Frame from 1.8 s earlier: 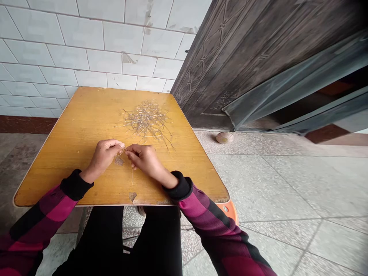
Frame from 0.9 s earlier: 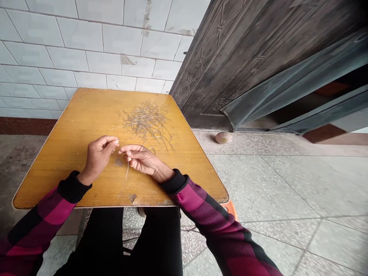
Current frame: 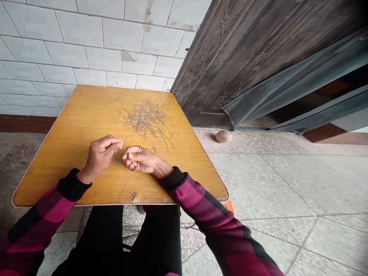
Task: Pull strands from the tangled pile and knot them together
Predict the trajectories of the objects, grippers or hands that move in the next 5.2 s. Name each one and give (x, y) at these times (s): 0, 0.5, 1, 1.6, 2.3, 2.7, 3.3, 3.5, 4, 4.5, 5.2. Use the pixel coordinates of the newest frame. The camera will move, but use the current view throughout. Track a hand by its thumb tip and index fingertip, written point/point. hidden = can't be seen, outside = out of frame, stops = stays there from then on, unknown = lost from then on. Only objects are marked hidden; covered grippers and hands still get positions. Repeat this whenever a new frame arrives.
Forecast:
long thin pale strand: (129, 165) (137, 161) (128, 163) (127, 163) (126, 158) (127, 155) (126, 145) (132, 152) (133, 153) (125, 146) (128, 145)
left hand: (121, 144)/(123, 146) (120, 141)/(120, 146) (121, 141)/(116, 148) (122, 143)/(118, 148) (118, 137)/(116, 143) (118, 139)/(117, 143) (122, 140)/(124, 147) (121, 140)/(121, 146) (121, 142)/(122, 147) (121, 144)/(121, 151) (128, 148)/(127, 153)
right hand: (129, 156)/(123, 158) (132, 146)/(129, 148) (131, 153)/(124, 152) (129, 153)/(127, 155) (129, 143)/(123, 148) (129, 148)/(124, 148) (126, 146)/(126, 148) (128, 144)/(125, 147) (127, 148)/(127, 149) (129, 148)/(129, 151) (127, 145)/(131, 150)

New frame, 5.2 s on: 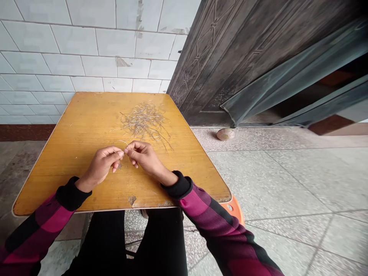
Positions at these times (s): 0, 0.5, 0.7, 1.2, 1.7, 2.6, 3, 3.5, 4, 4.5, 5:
long thin pale strand: (124, 150) (124, 162) (124, 158) (121, 158) (120, 154) (123, 153) (123, 161) (123, 160) (123, 156) (123, 158) (123, 150)
left hand: (124, 153)/(123, 157) (120, 158)/(119, 160) (121, 155)/(117, 161) (120, 156)/(118, 160) (119, 157)/(116, 161) (120, 153)/(117, 160) (121, 155)/(120, 159) (124, 155)/(121, 161) (124, 153)/(122, 159) (119, 155)/(118, 151) (123, 154)/(124, 153)
right hand: (123, 150)/(127, 154) (128, 157)/(121, 152) (124, 155)/(121, 152) (124, 156)/(122, 153) (126, 156)/(122, 154) (125, 151)/(122, 152) (127, 152)/(122, 151) (124, 151)/(124, 152) (124, 149)/(125, 150) (125, 145)/(126, 148) (125, 146)/(126, 148)

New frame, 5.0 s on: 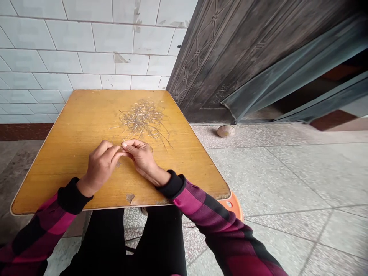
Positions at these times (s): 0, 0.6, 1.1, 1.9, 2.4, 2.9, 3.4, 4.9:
long thin pale strand: (121, 148) (122, 148) (121, 148) (122, 150) (121, 148) (122, 152) (124, 155) (122, 147)
left hand: (122, 152)/(122, 151) (124, 153)/(126, 153) (121, 151)/(120, 154) (122, 153)/(122, 158) (122, 153)/(120, 156) (124, 155)/(119, 158) (125, 155)/(121, 158) (120, 151)/(123, 152)
right hand: (123, 144)/(124, 146) (123, 146)/(124, 147) (120, 146)/(122, 149) (123, 142)/(121, 150) (126, 137)/(121, 145) (125, 152)/(121, 154) (129, 152)/(127, 155) (121, 154)/(120, 155)

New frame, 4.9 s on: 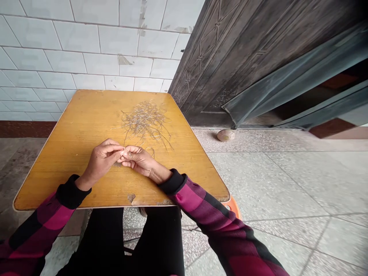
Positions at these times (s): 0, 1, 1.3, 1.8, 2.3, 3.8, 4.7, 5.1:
long thin pale strand: (124, 147) (123, 154) (124, 159) (124, 159) (122, 158) (125, 158) (129, 166) (131, 170)
left hand: (123, 151)/(125, 151) (121, 151)/(123, 155) (124, 155)/(125, 159) (121, 154)/(122, 161) (116, 152)/(119, 157) (121, 148)/(121, 156) (125, 151)/(123, 158) (125, 151)/(125, 156)
right hand: (124, 154)/(122, 154) (127, 146)/(126, 145) (124, 154)/(125, 153) (125, 154)/(127, 155) (134, 148)/(137, 151) (122, 160)/(126, 162) (125, 153)/(129, 155) (140, 135)/(144, 139)

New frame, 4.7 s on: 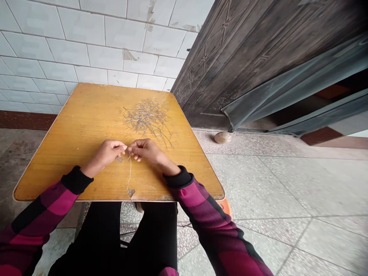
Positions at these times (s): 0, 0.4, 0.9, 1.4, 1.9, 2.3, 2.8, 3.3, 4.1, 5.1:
long thin pale strand: (130, 163) (132, 166) (132, 166) (132, 166) (132, 166) (132, 166) (132, 166) (132, 156) (149, 159) hidden
left hand: (127, 147)/(125, 153) (127, 147)/(126, 152) (118, 143)/(119, 146) (118, 145)/(119, 147) (115, 143)/(116, 145) (114, 144)/(114, 146) (124, 154)/(125, 154) (127, 147)/(127, 152) (149, 144)/(149, 147) (145, 142)/(146, 122)
right hand: (127, 149)/(131, 152) (144, 132)/(147, 136) (169, 122)/(166, 129) (170, 196)/(166, 196) (169, 195)/(164, 195) (170, 201)/(166, 199) (173, 196)/(169, 195) (164, 185)/(159, 185) (168, 185)/(162, 188) (146, 102)/(147, 101)

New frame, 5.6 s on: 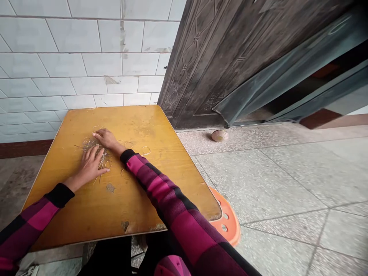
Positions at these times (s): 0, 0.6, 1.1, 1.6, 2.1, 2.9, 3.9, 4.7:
tangled pile of thin strands: (96, 150) (97, 152) (97, 150) (96, 151) (98, 151) (90, 151) stops
left hand: (108, 167)/(104, 149) (90, 175)/(84, 154) (95, 177)/(88, 156) (100, 182)/(94, 160) (110, 191)/(111, 176) (108, 179)/(105, 164) unknown
right hand: (93, 134)/(95, 133) (149, 153)/(148, 145) (111, 164)/(111, 154) (109, 189)/(109, 183) (126, 153)/(122, 151) (124, 157)/(122, 157) (128, 158)/(128, 160) (145, 161)/(144, 158)

